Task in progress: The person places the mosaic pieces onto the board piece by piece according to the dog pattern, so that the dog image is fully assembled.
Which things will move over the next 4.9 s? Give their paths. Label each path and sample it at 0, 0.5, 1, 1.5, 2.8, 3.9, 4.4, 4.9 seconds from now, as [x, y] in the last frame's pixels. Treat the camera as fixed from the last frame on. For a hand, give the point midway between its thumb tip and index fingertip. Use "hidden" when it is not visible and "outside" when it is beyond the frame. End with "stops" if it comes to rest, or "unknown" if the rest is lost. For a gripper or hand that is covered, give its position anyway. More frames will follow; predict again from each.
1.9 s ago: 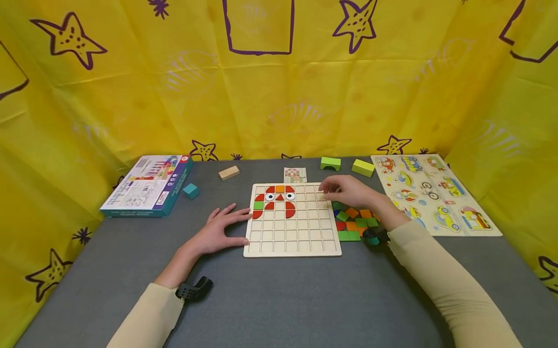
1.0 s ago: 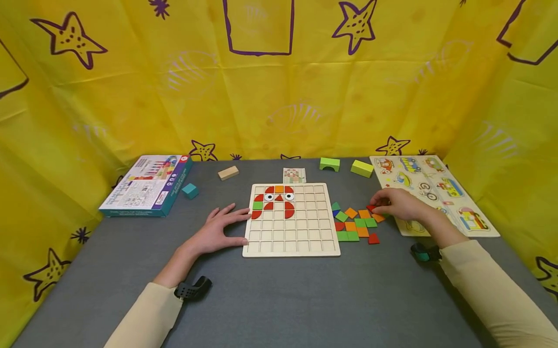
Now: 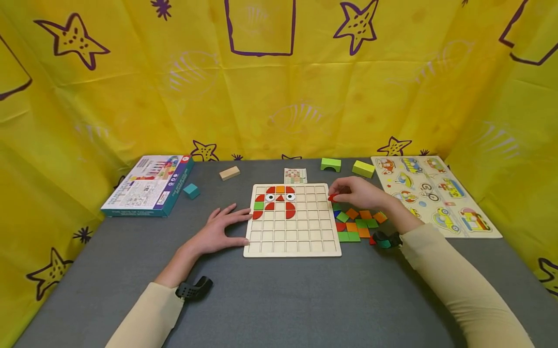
red quarter-circle tile: [332, 196] [303, 204] [283, 212] [272, 213] stops
right hand: [330, 199] [298, 201] [277, 210] [265, 211] [266, 215] [331, 202] [348, 210] [348, 215]

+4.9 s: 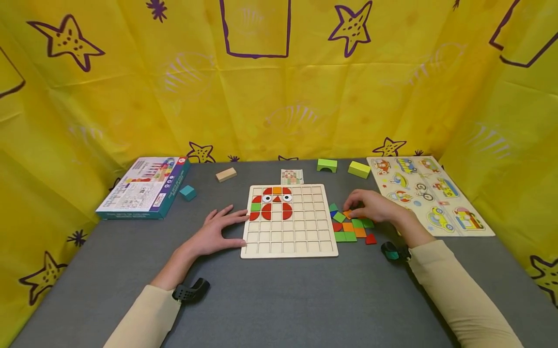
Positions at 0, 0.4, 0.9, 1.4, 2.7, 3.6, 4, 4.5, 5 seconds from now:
orange square tile: [347, 214] [350, 212] [336, 202] [308, 201] [276, 215] stops
right hand: [345, 215] [346, 214] [334, 201] [303, 200] [273, 212] [326, 209] [337, 214] stops

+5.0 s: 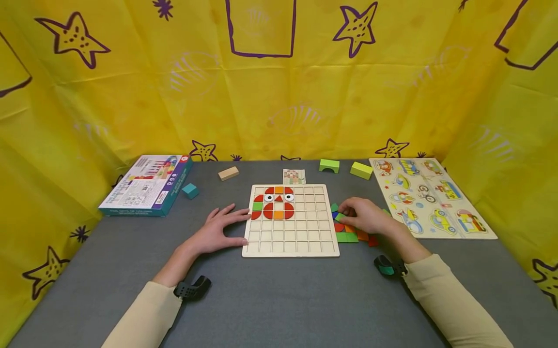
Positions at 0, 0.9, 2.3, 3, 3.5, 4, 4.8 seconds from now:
light green square tile: [340, 217] [330, 219] [278, 224] stops
right hand: [337, 218] [326, 217] [272, 224] [305, 220] [345, 220] [356, 227] [357, 222]

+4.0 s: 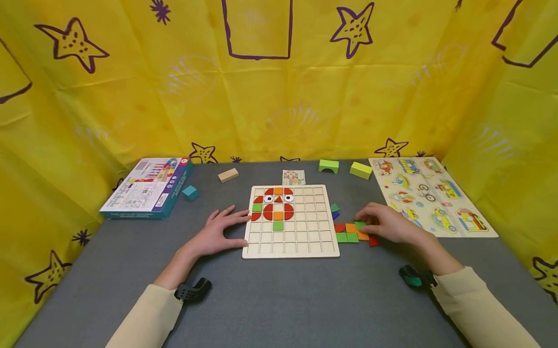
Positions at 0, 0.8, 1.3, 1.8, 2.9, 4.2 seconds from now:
light green square tile: [360, 225] [360, 223] [317, 227] [280, 233] stops
right hand: [356, 227] [356, 222] [313, 225] [275, 232] [274, 236] [331, 206]

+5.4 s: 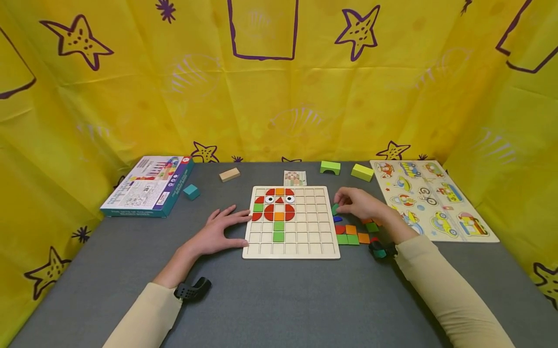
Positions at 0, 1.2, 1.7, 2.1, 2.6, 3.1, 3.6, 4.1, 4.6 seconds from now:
light green square tile: [372, 227] [372, 227] [372, 227] [372, 227] [372, 227] [372, 228] [372, 229] [371, 227] [357, 225]
right hand: [335, 208] [327, 208] [342, 210] [355, 215] [361, 221] [355, 226] [364, 230] [367, 230] [352, 224]

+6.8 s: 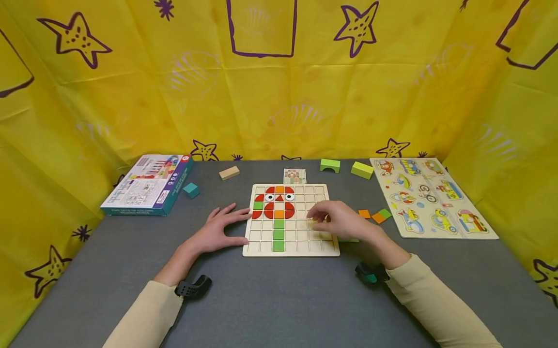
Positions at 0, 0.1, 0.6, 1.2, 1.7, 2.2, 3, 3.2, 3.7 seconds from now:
orange square tile: [364, 214] [364, 214] [363, 213] [360, 214] [317, 216] [290, 223] stops
right hand: [308, 226] [317, 222] [353, 212] [356, 213] [313, 215] [286, 222] [314, 219] [329, 221] [346, 228]

